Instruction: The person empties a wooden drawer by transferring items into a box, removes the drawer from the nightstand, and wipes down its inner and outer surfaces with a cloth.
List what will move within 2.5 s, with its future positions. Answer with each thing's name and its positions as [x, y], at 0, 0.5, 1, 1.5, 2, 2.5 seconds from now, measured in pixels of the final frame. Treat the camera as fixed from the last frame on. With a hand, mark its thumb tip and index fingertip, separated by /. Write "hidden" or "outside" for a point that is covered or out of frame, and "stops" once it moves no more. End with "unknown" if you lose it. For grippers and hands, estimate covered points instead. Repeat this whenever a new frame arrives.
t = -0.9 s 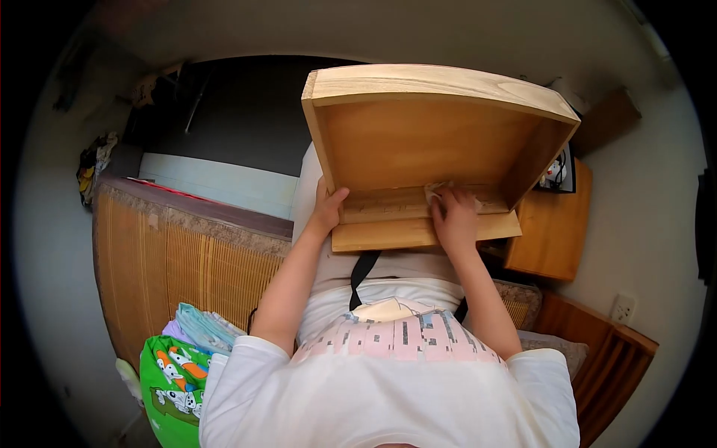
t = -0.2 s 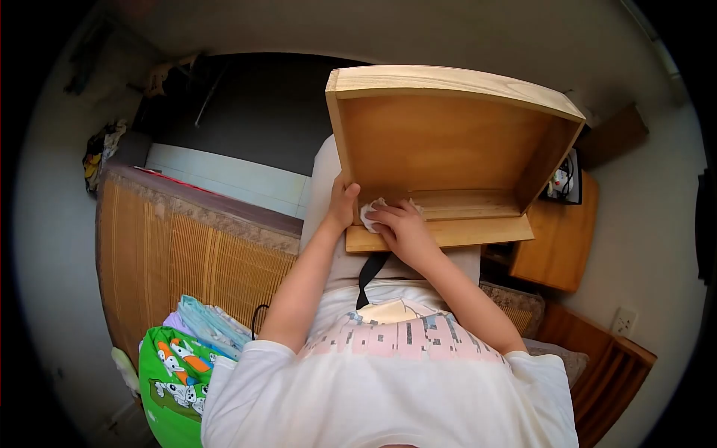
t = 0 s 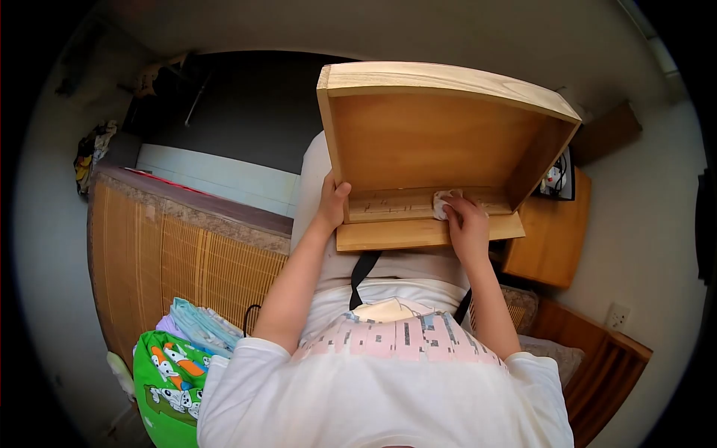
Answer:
small white wiping cloth: [445, 203] [477, 197] [462, 197] [484, 194] [474, 206] [492, 212]
right hand: [445, 209]/[442, 202] [479, 199]/[478, 192] [465, 200]/[464, 194] [486, 196]/[483, 189] [476, 216]/[472, 207] [494, 214]/[494, 210]

